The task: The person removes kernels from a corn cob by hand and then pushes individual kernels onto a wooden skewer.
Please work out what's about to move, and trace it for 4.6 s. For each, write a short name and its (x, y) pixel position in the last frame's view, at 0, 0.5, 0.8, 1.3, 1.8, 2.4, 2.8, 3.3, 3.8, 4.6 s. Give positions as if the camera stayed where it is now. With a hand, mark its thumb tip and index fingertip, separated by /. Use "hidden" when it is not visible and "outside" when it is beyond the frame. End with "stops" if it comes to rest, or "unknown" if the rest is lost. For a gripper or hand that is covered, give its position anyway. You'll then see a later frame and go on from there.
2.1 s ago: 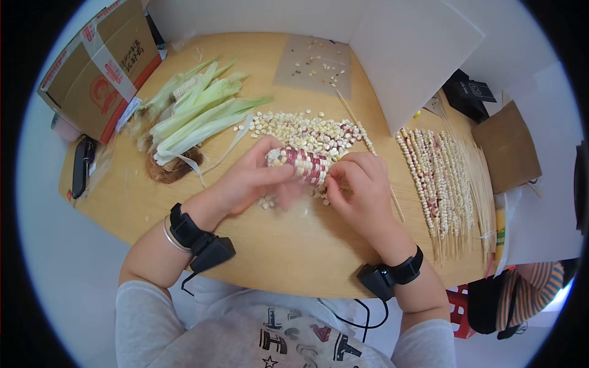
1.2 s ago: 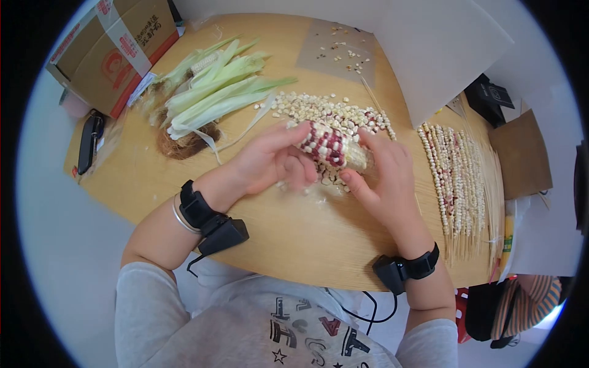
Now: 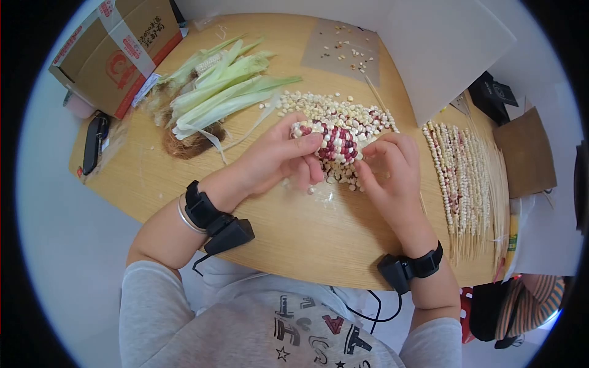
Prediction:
left hand: (314, 132)/(318, 128) (311, 128)/(317, 130) (308, 123)/(311, 125) (315, 134)/(317, 138) (311, 127)/(320, 135) (303, 118)/(308, 125) (311, 125)/(311, 129) (313, 130)/(317, 135) (314, 132)/(322, 138) (316, 127)/(320, 142)
right hand: (363, 163)/(371, 157) (367, 166)/(372, 158) (359, 161)/(370, 143) (357, 167)/(361, 145) (360, 165)/(366, 159) (370, 153)/(376, 145) (365, 154)/(372, 142) (356, 160)/(361, 149) (364, 167)/(369, 161) (356, 164)/(361, 143)

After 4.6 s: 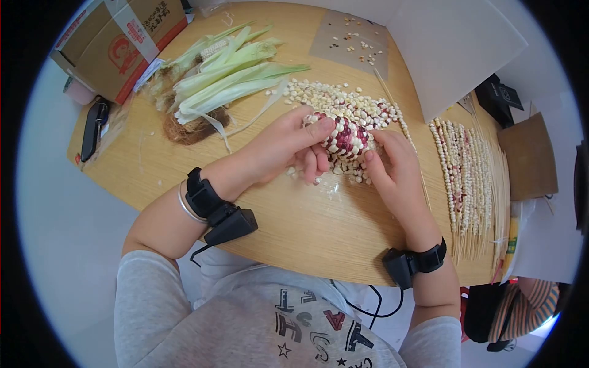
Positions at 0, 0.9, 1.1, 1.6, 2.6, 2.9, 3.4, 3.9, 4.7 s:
left hand: (327, 115)/(329, 131) (337, 140)/(337, 130) (336, 134)/(332, 135) (331, 123)/(333, 135) (329, 132)/(337, 120) (331, 138)/(335, 127) (328, 127)/(337, 123) (324, 119)/(337, 127) (330, 131)/(336, 127)
right hand: (365, 155)/(370, 134) (374, 153)/(381, 148) (374, 154)/(379, 149) (373, 159)/(376, 151) (364, 156)/(374, 133) (371, 160)/(374, 139) (365, 160)/(370, 136) (372, 156)/(379, 146) (367, 153)/(372, 142)

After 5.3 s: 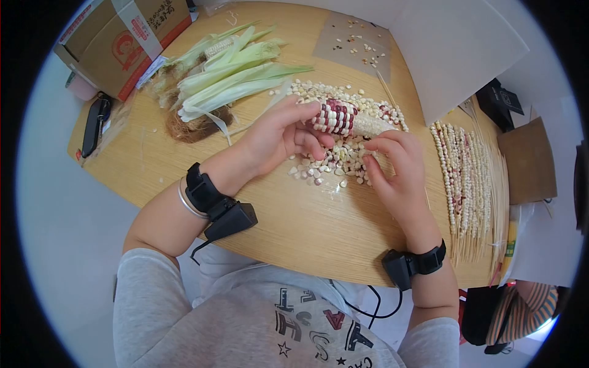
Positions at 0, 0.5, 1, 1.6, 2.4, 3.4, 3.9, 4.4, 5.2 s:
purple and white corn cob: (348, 121) (354, 132) (357, 137) (351, 132) (349, 121) (340, 131) (348, 124) (343, 126) (339, 129)
left hand: (315, 104)/(327, 112) (329, 140)/(330, 118) (333, 152)/(335, 124) (319, 104)/(332, 118) (314, 104)/(328, 103) (335, 143)/(329, 110) (325, 133)/(329, 106) (332, 129)/(338, 133) (334, 151)/(337, 141)
right hand: (369, 158)/(372, 150) (372, 153)/(379, 149) (378, 153)/(383, 151) (379, 161)/(382, 159) (366, 155)/(380, 131) (354, 165)/(367, 137) (359, 159)/(377, 135) (361, 157)/(360, 141) (353, 162)/(356, 144)

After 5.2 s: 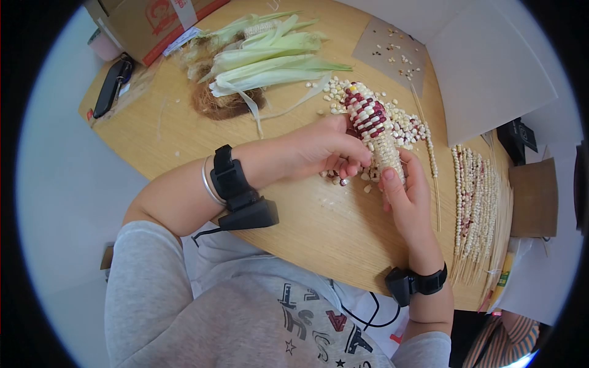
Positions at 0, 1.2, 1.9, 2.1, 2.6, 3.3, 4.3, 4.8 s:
left hand: (370, 156)/(373, 146) (375, 133)/(373, 139) (376, 150)/(366, 145) (376, 147)/(372, 144) (370, 155)/(371, 149) (367, 157)/(369, 148) (373, 148)/(370, 144) (372, 148)/(367, 151)

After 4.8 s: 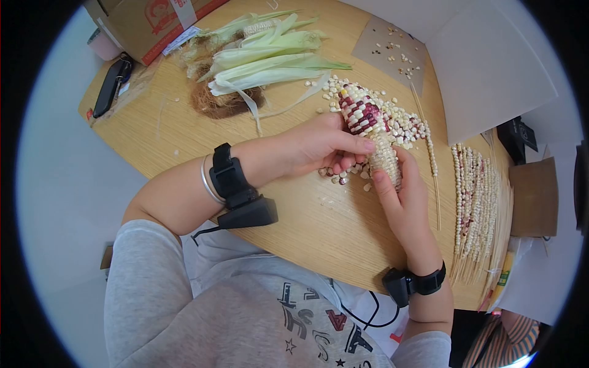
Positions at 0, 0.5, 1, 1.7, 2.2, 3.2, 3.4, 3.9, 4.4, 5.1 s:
purple and white corn cob: (372, 132) (375, 132) (396, 129) (435, 126) (415, 127) (380, 146) (379, 148) (381, 152) (379, 143) (381, 135)
left hand: (371, 146)/(366, 149) (350, 146)/(366, 142) (364, 128)/(369, 134) (368, 129)/(382, 119) (366, 135)/(378, 121) (376, 135)/(375, 127) (375, 140)/(374, 133) (383, 141)/(376, 142) (380, 132)/(369, 130) (354, 90)/(365, 116)
right hand: (374, 172)/(391, 148) (381, 167)/(389, 150) (412, 152)/(397, 143) (444, 155)/(428, 142) (429, 155)/(412, 142) (389, 171)/(401, 152) (386, 171)/(396, 157) (388, 172)/(396, 161) (395, 168)/(402, 158) (401, 166)/(411, 147)

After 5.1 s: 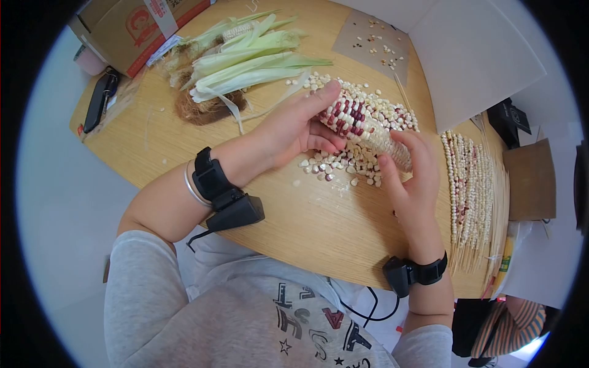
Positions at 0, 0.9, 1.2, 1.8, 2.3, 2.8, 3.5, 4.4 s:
purple and white corn cob: (364, 128) (364, 135) (364, 139) (365, 145) (363, 128) (367, 139) (366, 136) (367, 147)
left hand: (332, 85)/(346, 110) (356, 126)/(351, 120) (364, 135)/(352, 129) (356, 120)/(355, 135) (345, 102)/(348, 122) (358, 131)/(349, 125) (358, 138)/(347, 123) (361, 127)/(355, 136)
right hand: (386, 157)/(396, 138) (383, 156)/(391, 146) (388, 159)/(396, 155) (386, 168)/(392, 163) (384, 161)/(392, 157) (386, 156)/(389, 141) (387, 157)/(397, 156) (390, 170)/(397, 165)

